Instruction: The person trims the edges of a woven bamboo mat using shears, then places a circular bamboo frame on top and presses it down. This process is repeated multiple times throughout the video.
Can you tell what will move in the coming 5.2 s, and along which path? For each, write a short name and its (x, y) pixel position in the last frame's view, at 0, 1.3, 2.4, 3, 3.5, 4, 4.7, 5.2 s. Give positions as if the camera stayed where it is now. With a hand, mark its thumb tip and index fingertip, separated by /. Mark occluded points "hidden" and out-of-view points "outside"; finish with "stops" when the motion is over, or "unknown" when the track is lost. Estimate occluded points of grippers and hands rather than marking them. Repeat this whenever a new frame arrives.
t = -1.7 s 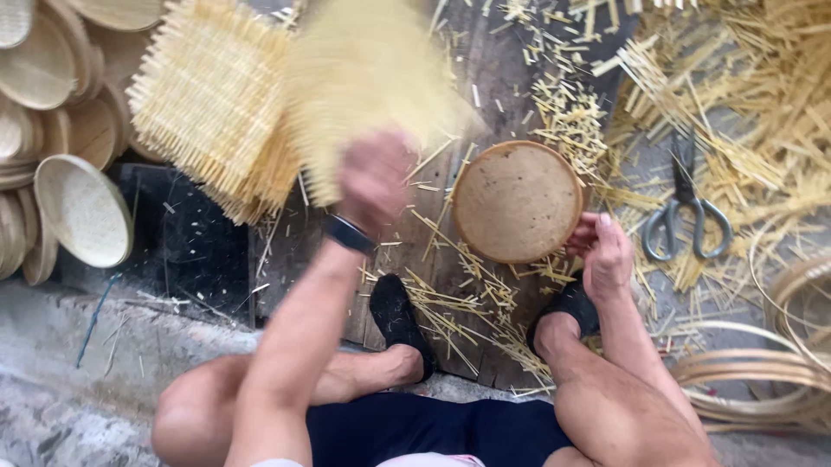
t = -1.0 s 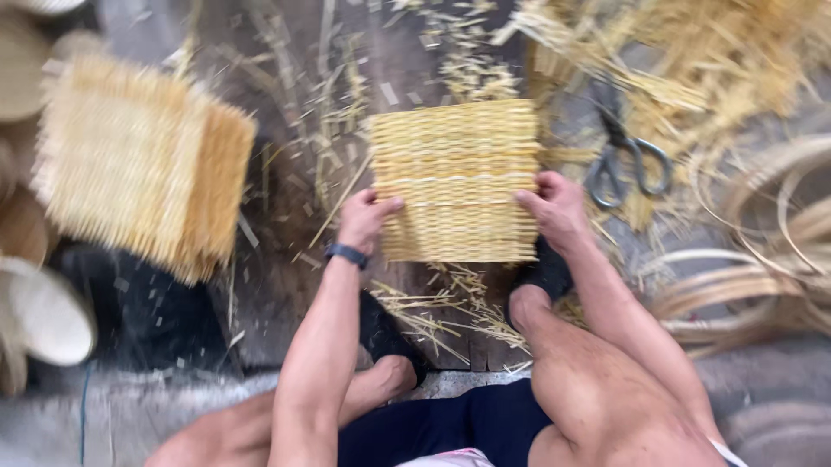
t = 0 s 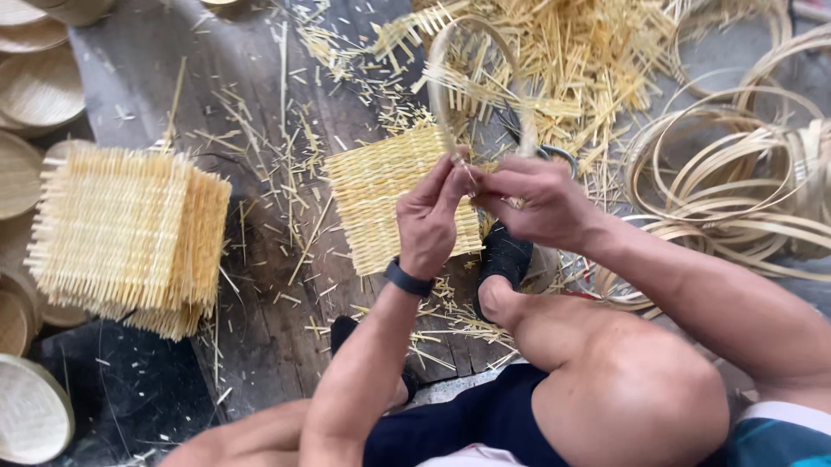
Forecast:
woven bamboo mat: (396, 197) (396, 197) (396, 197) (396, 197) (396, 197) (396, 197) (409, 178) (401, 182)
thin bamboo hoop: (478, 93) (402, 222) (399, 193) (403, 193) (404, 197) (401, 199) (415, 192) (407, 198)
left hand: (454, 180)/(456, 156) (296, 199)/(320, 205) (349, 199)/(344, 198) (352, 203)/(346, 203) (355, 210)/(346, 210) (352, 212)/(346, 211) (388, 143)/(387, 143) (373, 147)/(381, 150)
right hand: (477, 200)/(480, 189) (483, 126)/(458, 154) (448, 176)/(455, 165) (451, 170)/(454, 164) (453, 175)/(457, 169) (452, 177)/(457, 170) (401, 264)/(383, 215) (401, 265)/(372, 218)

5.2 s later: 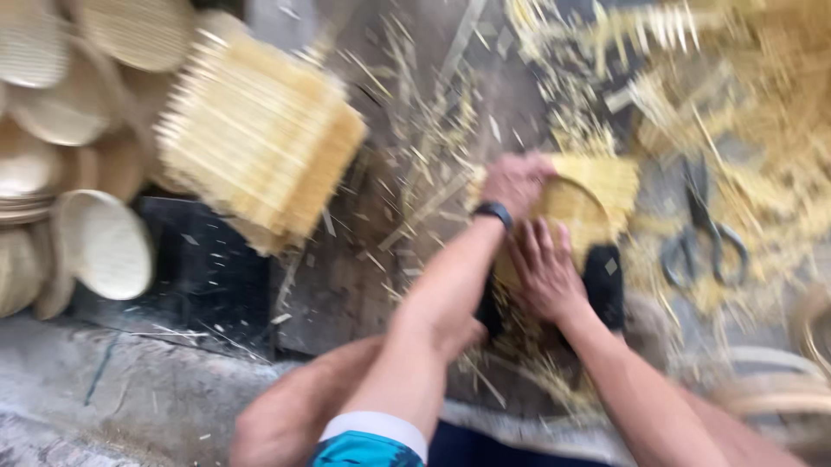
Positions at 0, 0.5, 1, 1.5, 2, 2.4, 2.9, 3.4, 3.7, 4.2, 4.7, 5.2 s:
woven bamboo mat: (561, 214) (562, 230) (563, 227) (546, 248) (554, 257) (543, 261) (573, 233) (584, 260) (584, 258) (607, 261) (605, 266) (590, 257)
round wooden mold with handle: hidden hidden hidden hidden hidden hidden hidden (585, 263) (581, 260) (609, 260) (613, 267) (598, 258)
thin bamboo hoop: (556, 231) (555, 243) (552, 242) (546, 253) (554, 261) (544, 265) (574, 242) (586, 266) (586, 260) (610, 262) (613, 268) (598, 258)
grey-handled shears: (701, 226) (701, 226) (701, 226) (701, 226) (701, 226) (701, 226) (701, 226) (701, 226) (701, 226) (701, 226) (714, 263) (708, 284)
left hand: (551, 165)/(553, 171) (555, 176)/(553, 177) (554, 178)/(548, 180) (557, 184)/(542, 191) (518, 210)/(508, 200) (500, 212)/(500, 213) (564, 203)/(552, 173) (561, 307)/(570, 304) (482, 253)/(481, 243) (482, 225)/(481, 220) (613, 301)/(631, 236) (620, 281)/(577, 220)
right hand: (513, 292)/(511, 234) (504, 291)/(511, 240) (522, 272)/(526, 234) (573, 185)/(569, 196) (526, 192)/(546, 200) (511, 201)/(538, 208) (801, 264)/(813, 259) (642, 322)/(673, 269) (572, 306)/(558, 232) (578, 279)/(595, 221) (723, 300)/(767, 289) (691, 331)/(693, 321)

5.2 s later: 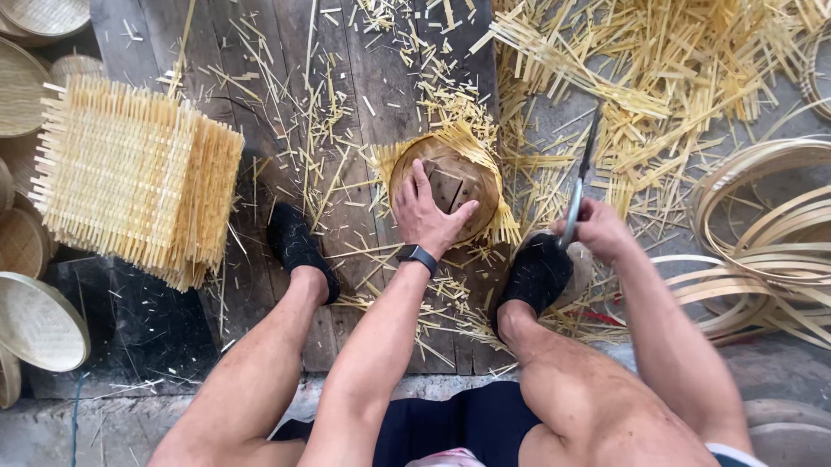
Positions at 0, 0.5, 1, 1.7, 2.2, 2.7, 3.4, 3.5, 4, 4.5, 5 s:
woven bamboo mat: (447, 188) (445, 187) (446, 183) (445, 176) (447, 177) (456, 183) (458, 193) (461, 194) (465, 195) (458, 204) (457, 210)
round wooden mold with handle: (445, 189) (444, 189) (444, 185) (444, 176) (447, 177) (456, 183) (460, 196) (462, 197) (465, 196) (458, 204) (457, 210)
thin bamboo hoop: (445, 189) (444, 189) (446, 185) (445, 178) (447, 180) (456, 185) (458, 194) (461, 196) (465, 196) (458, 204) (457, 210)
grey-handled shears: (582, 175) (561, 188) (563, 219) (532, 194) (536, 177) (525, 161) (540, 173) (529, 167) (527, 170) (541, 184) (508, 171)
left hand: (474, 205)/(414, 159) (472, 204)/(415, 156) (479, 191)/(405, 161) (481, 168)/(399, 170) (484, 177)/(404, 159) (481, 205)/(428, 151) (465, 230)/(457, 158) (463, 235)/(467, 162) (483, 227)/(452, 159) (461, 241)/(472, 170) (441, 251)/(485, 195)
right hand: (556, 231)/(563, 219) (523, 219)/(528, 225) (549, 238)/(576, 239) (532, 213)/(561, 211) (537, 190)/(566, 177) (535, 183)/(565, 173) (554, 176)/(575, 170) (538, 176)/(565, 162) (538, 181)/(565, 169) (552, 187)/(568, 186) (534, 187)/(554, 168)

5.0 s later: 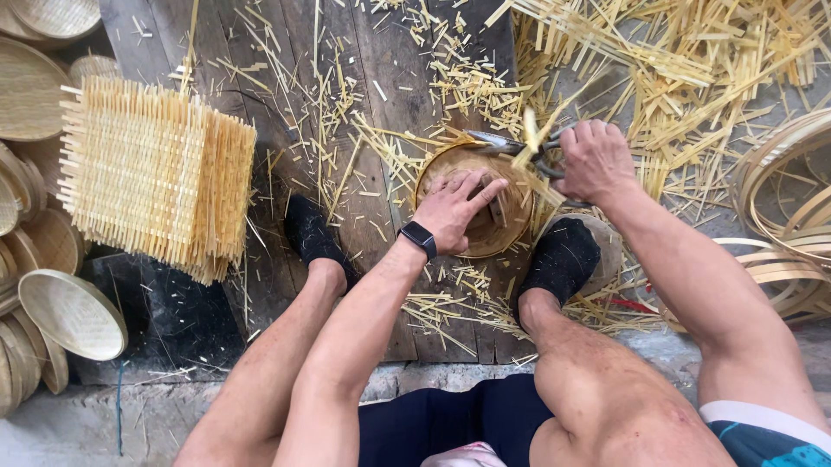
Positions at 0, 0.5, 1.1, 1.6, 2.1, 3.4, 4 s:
woven bamboo mat: (474, 198) (472, 193) (469, 187) (467, 188) (471, 190) (477, 207) (480, 180)
round wooden mold with handle: (474, 198) (472, 193) (467, 187) (467, 186) (471, 188) (478, 205) (479, 174)
thin bamboo hoop: (474, 198) (472, 193) (469, 187) (467, 188) (471, 190) (477, 207) (480, 180)
grey-handled shears: (530, 152) (539, 153) (556, 154) (548, 149) (604, 120) stops
left hand: (459, 241)/(503, 181) (497, 218)/(440, 159) (495, 201)/(435, 153) (492, 217)/(457, 150) (485, 227)/(476, 160) (432, 188)/(426, 184) (440, 211)/(446, 216)
right hand: (558, 168)/(580, 147) (556, 164)/(581, 150) (576, 159)/(599, 153) (568, 159)/(592, 147) (618, 143)/(643, 147) (569, 165)/(582, 154) (526, 207)/(520, 210)

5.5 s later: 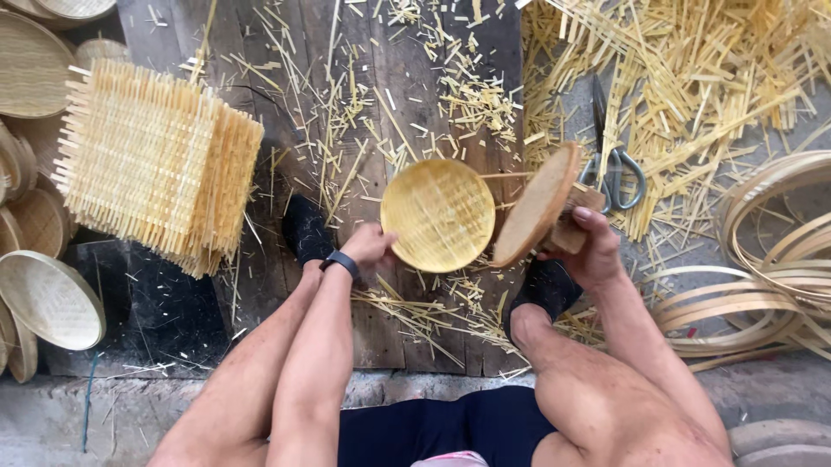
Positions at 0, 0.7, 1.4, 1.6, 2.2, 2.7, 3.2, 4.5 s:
woven bamboo mat: (438, 215) hidden hidden hidden hidden hidden hidden outside
round wooden mold with handle: (543, 208) (474, 211) (455, 189) (462, 173) (458, 174) hidden hidden hidden
thin bamboo hoop: (438, 215) hidden hidden hidden hidden hidden hidden outside
woven bamboo mat with long fringe: hidden hidden (124, 148) (222, 109) (264, 78) (458, 171) (455, 153) (453, 167)
woven bamboo mat: hidden hidden hidden hidden (181, 113) (228, 108) stops
left hand: (395, 229)/(394, 237) (429, 188)/(430, 188) (183, 169)/(188, 186) (248, 177)/(250, 193) (267, 142)/(269, 123) (397, 192)/(358, 173) (397, 179)/(390, 169) (334, 161)/(320, 150)
right hand: (581, 212)/(549, 202) (536, 200)/(501, 198) (507, 218)/(502, 198) (508, 210)/(505, 193) (574, 185)/(549, 179) (510, 178)/(518, 164) (521, 165)/(544, 146) outside

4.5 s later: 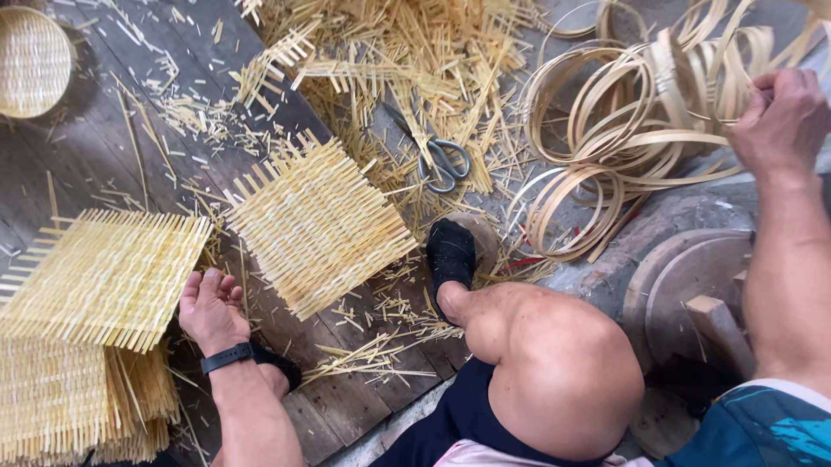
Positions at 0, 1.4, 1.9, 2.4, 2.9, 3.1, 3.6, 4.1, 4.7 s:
thin bamboo hoop: hidden (700, 40) (331, 205) (316, 232) (296, 218) (316, 218) (320, 217) stops
left hand: (211, 273)/(198, 272) (271, 247)/(259, 237) (204, 237)/(235, 211) (205, 238)/(233, 253) (221, 247)/(227, 243) (264, 248)/(256, 243) (273, 247)/(270, 248) (283, 248)/(275, 249) (284, 247)/(277, 249)
right hand: (763, 112)/(761, 107) (638, 102)/(637, 106) (440, 226)/(425, 220) (341, 158)/(322, 140) (345, 171)/(338, 156) (359, 184)/(354, 168) (364, 187)/(363, 175) (365, 185)/(366, 175) (367, 188)/(369, 178)

